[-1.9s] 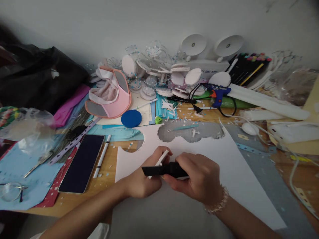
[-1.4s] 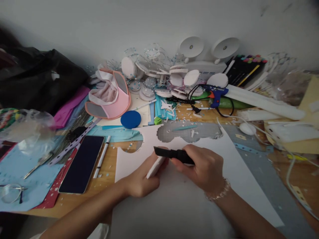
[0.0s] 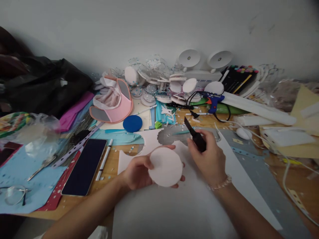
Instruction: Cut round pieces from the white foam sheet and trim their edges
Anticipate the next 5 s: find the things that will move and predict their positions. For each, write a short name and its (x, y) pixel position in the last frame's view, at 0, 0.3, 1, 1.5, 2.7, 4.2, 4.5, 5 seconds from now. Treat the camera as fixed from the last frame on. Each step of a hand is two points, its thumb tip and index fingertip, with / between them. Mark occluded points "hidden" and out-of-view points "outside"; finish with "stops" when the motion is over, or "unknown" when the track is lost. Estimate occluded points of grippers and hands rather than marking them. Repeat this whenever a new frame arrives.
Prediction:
white foam disc: (165, 167) (157, 164) (158, 167) (158, 172) (154, 179) hidden (161, 165) (161, 166)
black utility knife: (198, 139) (183, 172) (177, 177) (175, 184) (195, 152) (178, 177) (177, 176) (179, 173)
left hand: (155, 166)/(174, 150) (159, 150)/(159, 153) (158, 152)/(159, 159) (158, 157)/(160, 164) (155, 161)/(156, 167) unknown
right hand: (189, 141)/(196, 134) (174, 174)/(184, 172) (169, 183)/(175, 175) (168, 188)/(175, 181) (184, 156)/(189, 156) (168, 184)/(182, 176) (166, 182)/(181, 176) (169, 181)/(182, 173)

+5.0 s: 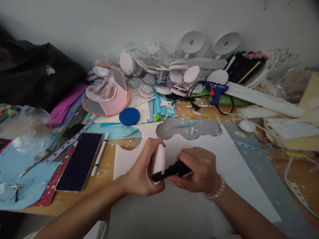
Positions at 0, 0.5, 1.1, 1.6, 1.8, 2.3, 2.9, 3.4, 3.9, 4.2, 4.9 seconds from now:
white foam disc: (159, 161) (159, 172) (163, 158) (158, 160) (155, 159) (162, 161) (159, 161) (162, 161) (162, 163) (162, 162) (161, 165)
black utility knife: (178, 169) (191, 147) (183, 179) (181, 172) (178, 170) (179, 169) (177, 171) (178, 170) (177, 171) (180, 168) (182, 165)
left hand: (159, 180)/(167, 148) (160, 184)/(168, 151) (165, 176)/(167, 138) (168, 170)/(168, 141) (166, 167)/(166, 139) (168, 182)/(170, 142) (169, 180)/(165, 139) (164, 180)/(169, 144) (162, 182)/(171, 145) stops
right hand: (167, 178)/(181, 169) (178, 152)/(187, 153) (172, 172)/(174, 163) (170, 176)/(174, 161) (166, 175)/(178, 167) (171, 178)/(180, 170) (168, 177)/(181, 171) (168, 177)/(181, 171) (168, 178)/(181, 171) (170, 177)/(181, 170) (172, 175)/(182, 168)

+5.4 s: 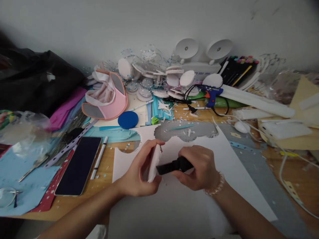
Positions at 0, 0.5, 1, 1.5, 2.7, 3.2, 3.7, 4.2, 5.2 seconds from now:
white foam disc: (154, 164) (158, 173) (158, 157) (165, 146) (196, 119) (191, 122) (192, 122) (156, 182) (155, 163)
black utility knife: (180, 164) (185, 150) (179, 176) (203, 154) (208, 138) (206, 138) (206, 141) (200, 176) (171, 176)
left hand: (156, 179)/(164, 144) (159, 185)/(167, 156) (165, 170)/(157, 137) (163, 159)/(156, 138) (174, 193)/(162, 161) outside outside outside/(155, 169) (159, 178)/(164, 153)
right hand: (171, 171)/(181, 165) (173, 156)/(183, 156) (169, 173)/(169, 162) (184, 152)/(186, 158) (205, 124)/(210, 131) (201, 123)/(195, 126) (199, 130)/(202, 134) (176, 186)/(182, 177) (158, 182)/(178, 176)

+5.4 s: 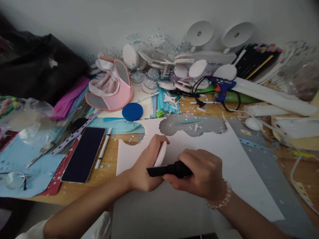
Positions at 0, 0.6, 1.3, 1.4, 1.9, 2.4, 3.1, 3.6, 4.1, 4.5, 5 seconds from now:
white foam disc: (160, 157) (163, 159) (158, 155) (157, 157) (146, 108) (156, 103) stops
black utility knife: (177, 169) (177, 171) (233, 132) (231, 133) (228, 137) (230, 139) (241, 159) (265, 130) (238, 131) (223, 124) (227, 136)
blue round lid: (132, 112) (132, 112) (132, 112) (132, 112) (134, 112) (135, 112) (134, 111) (173, 211) (173, 208) (184, 198) (155, 168)
white foam sheet: (192, 193) (192, 193) (192, 193) (192, 193) (192, 193) (192, 193) (202, 211) (216, 220) (206, 205) (213, 196) (215, 213)
left hand: (163, 171)/(170, 146) (165, 176)/(173, 149) (149, 133)/(178, 147) (155, 142)/(180, 149) (144, 99)/(146, 101) (139, 119)/(139, 105) (137, 115)/(131, 102) outside/(181, 197) outside/(180, 195) (189, 231)/(192, 189) (155, 188)/(161, 172)
right hand: (163, 174)/(184, 170) (162, 176)/(184, 172) (248, 114)/(227, 136) (248, 113)/(226, 135) (241, 112)/(221, 133) (240, 115)/(218, 133) (220, 152)/(221, 148) (240, 126)/(247, 121) (219, 136)/(224, 127) (220, 130)/(224, 122) (199, 185)/(194, 163)

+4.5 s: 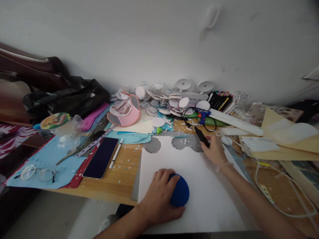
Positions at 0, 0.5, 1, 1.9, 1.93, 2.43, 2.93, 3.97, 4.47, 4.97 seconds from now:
black utility knife: (202, 137) (206, 144) stops
blue round lid: (177, 191) (156, 167) (155, 171) (154, 169) (154, 169) (155, 168) (153, 169) (153, 170) (155, 169) (153, 167)
white marker pen: (116, 153) (116, 153) (116, 153) (116, 153) (116, 153) (118, 151) (121, 155) (152, 164) (165, 169) (161, 166)
white foam sheet: (195, 183) (195, 189) (196, 184) stops
left hand: (181, 212)/(182, 179) (156, 180)/(160, 167) (154, 193)/(163, 182) (149, 190)/(160, 181) (149, 191)/(160, 181) (116, 157)/(113, 161) (111, 170)/(113, 178) (85, 204)/(69, 234) (141, 219)/(148, 204) (143, 214)/(150, 196)
right hand: (201, 142)/(204, 137) (189, 183)/(184, 164) (173, 182)/(163, 166) (159, 182)/(151, 161) (158, 182)/(150, 161) (154, 182)/(151, 161) (153, 182)/(154, 156) unknown

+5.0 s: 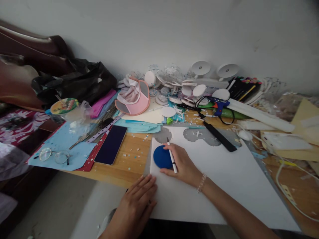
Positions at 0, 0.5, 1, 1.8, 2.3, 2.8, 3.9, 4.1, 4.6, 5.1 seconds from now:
white marker pen: (171, 157) (170, 157) (171, 158) (177, 135) (167, 142) (172, 135) (161, 130) (172, 131) (192, 153) (193, 166)
left hand: (153, 201)/(160, 185) (153, 201)/(160, 188) (163, 176)/(168, 166) (184, 179)/(181, 168) (188, 182)/(185, 168) (191, 185)/(186, 173) unknown
right hand: (162, 169)/(164, 149) (160, 170)/(162, 151) (166, 167)/(163, 151) (168, 129)/(163, 133) (159, 143)/(158, 143) (164, 132)/(162, 133) (153, 129)/(159, 135) (163, 128)/(169, 135) (181, 143)/(185, 153) (182, 154)/(186, 165)

